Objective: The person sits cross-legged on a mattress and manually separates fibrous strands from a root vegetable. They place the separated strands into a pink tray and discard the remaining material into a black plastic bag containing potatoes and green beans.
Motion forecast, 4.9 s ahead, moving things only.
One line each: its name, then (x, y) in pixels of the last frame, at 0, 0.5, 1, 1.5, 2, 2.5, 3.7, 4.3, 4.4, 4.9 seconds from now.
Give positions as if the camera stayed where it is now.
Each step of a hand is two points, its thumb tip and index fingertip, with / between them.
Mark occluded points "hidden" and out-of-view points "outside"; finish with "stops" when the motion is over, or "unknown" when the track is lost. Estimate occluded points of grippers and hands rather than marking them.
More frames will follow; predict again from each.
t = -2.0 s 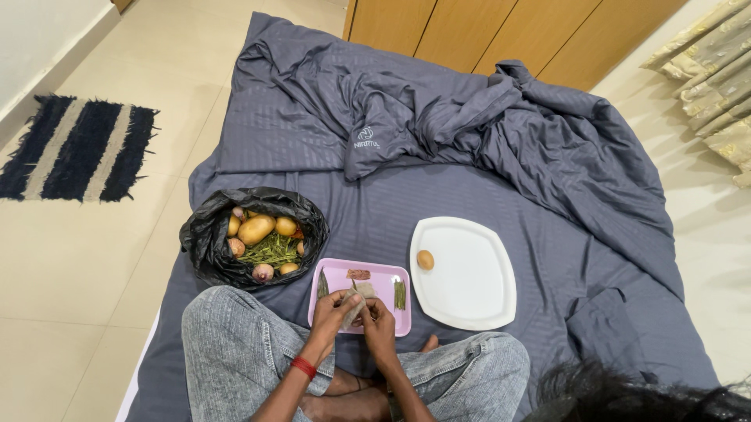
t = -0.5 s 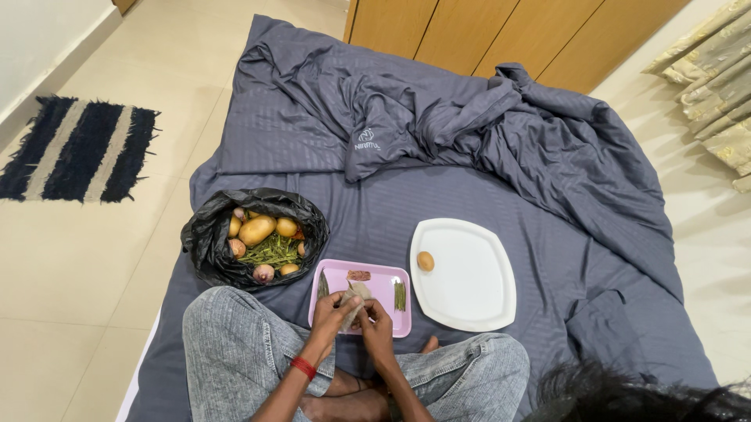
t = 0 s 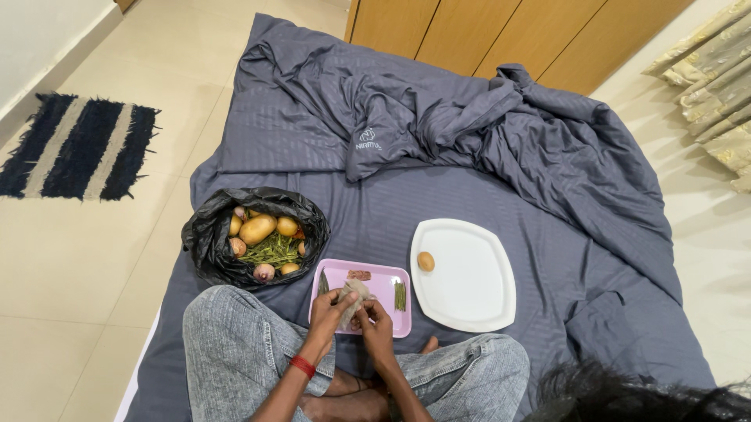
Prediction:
grey-beige cloth rag: (353, 300) (352, 298) (351, 296) (347, 293) (350, 297) (364, 304) (367, 312) (364, 314) (364, 315) (365, 327)
green bean: hidden hidden hidden (360, 302) (383, 294) (381, 296) hidden hidden hidden (373, 302)
left hand: (355, 295)/(358, 297) (353, 292)/(356, 294) (352, 291)/(355, 292) (347, 286)/(350, 288) (346, 286)/(354, 288) (360, 297)/(365, 290) (360, 306)/(368, 300) (361, 305)/(366, 299) (362, 305)/(367, 299) (369, 312)/(369, 311)
right hand: (357, 308)/(355, 308) (356, 309)/(355, 308) (356, 309)/(353, 309) (361, 308)/(357, 311) (382, 298)/(380, 297) (378, 298)/(374, 297) (371, 301)/(375, 302) (372, 306)/(374, 302) (374, 305)/(376, 304) (373, 305)/(373, 308)

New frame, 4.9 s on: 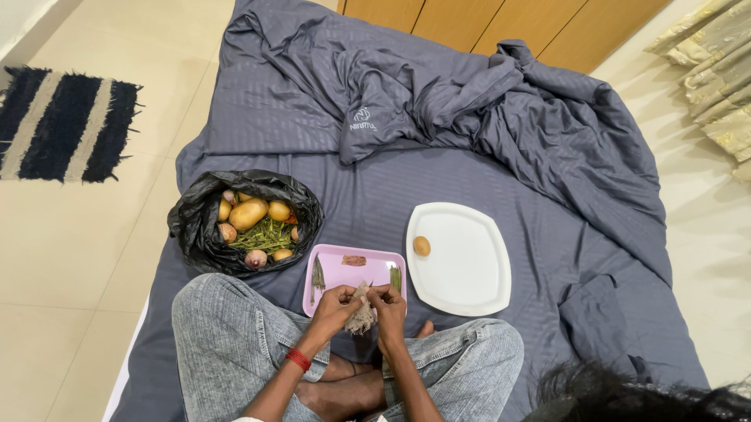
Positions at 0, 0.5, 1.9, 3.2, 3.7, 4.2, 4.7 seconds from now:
grey-beige cloth rag: (360, 312) (362, 313) (355, 312) (353, 307) (361, 287) (346, 278) (328, 283)
green bean: (368, 287) (369, 287) (396, 276) hidden hidden hidden hidden
left hand: (365, 298)/(365, 296) (366, 298)/(365, 301) (357, 296)/(354, 301) (355, 291)/(350, 293) (349, 280)/(361, 283) (338, 273)/(345, 272) (318, 267)/(327, 264)
right hand: (368, 290)/(369, 293) (369, 289)/(370, 292) (395, 280)/(395, 280) (397, 281)/(398, 276) (367, 287)/(365, 284) (366, 260)/(365, 258) (284, 239)/(280, 234)

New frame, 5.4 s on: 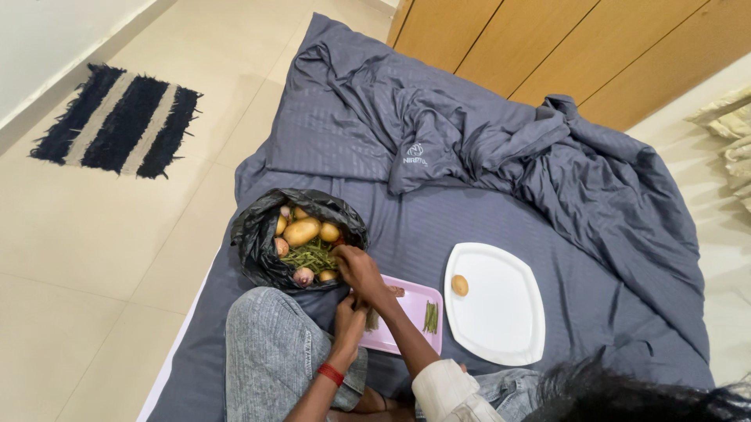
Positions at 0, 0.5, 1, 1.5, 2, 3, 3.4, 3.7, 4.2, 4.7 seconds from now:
grey-beige cloth rag: (371, 318) (390, 320) (394, 333) (394, 328) (394, 333) (396, 326) stops
green bean: hidden (418, 290) (404, 313) (406, 313) (414, 307) (401, 311) (398, 312) (389, 312) (392, 315) (387, 310)
left hand: (367, 300)/(372, 295) (385, 310)/(392, 311) (404, 331)/(398, 311) (389, 320)/(385, 313) (396, 328)/(386, 313) (383, 311)/(397, 316) (402, 329)/(401, 316) (401, 329)/(402, 324) stops
right hand: (338, 260)/(335, 253) (420, 303)/(416, 303) (409, 326)/(405, 324) (410, 325)/(406, 322) (411, 326)/(410, 322) (408, 327)/(409, 321) (409, 340)/(406, 322) (409, 337)/(417, 319) (405, 342)/(414, 319) (408, 340)/(419, 324)

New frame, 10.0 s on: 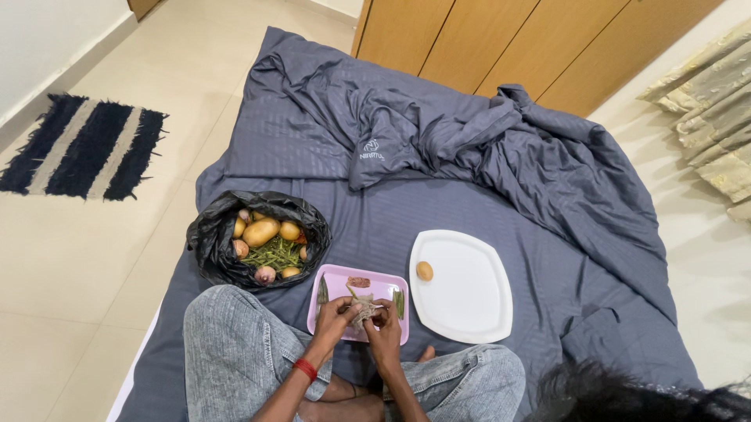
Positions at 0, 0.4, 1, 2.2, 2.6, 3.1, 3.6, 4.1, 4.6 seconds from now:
right hand: (366, 319)/(374, 304) (368, 316)/(369, 309) (370, 318)/(366, 309) (366, 319)/(364, 318) (368, 318)/(366, 310) (368, 315)/(365, 309) (369, 316)/(365, 307) (370, 316)/(366, 310) (369, 315)/(366, 314)

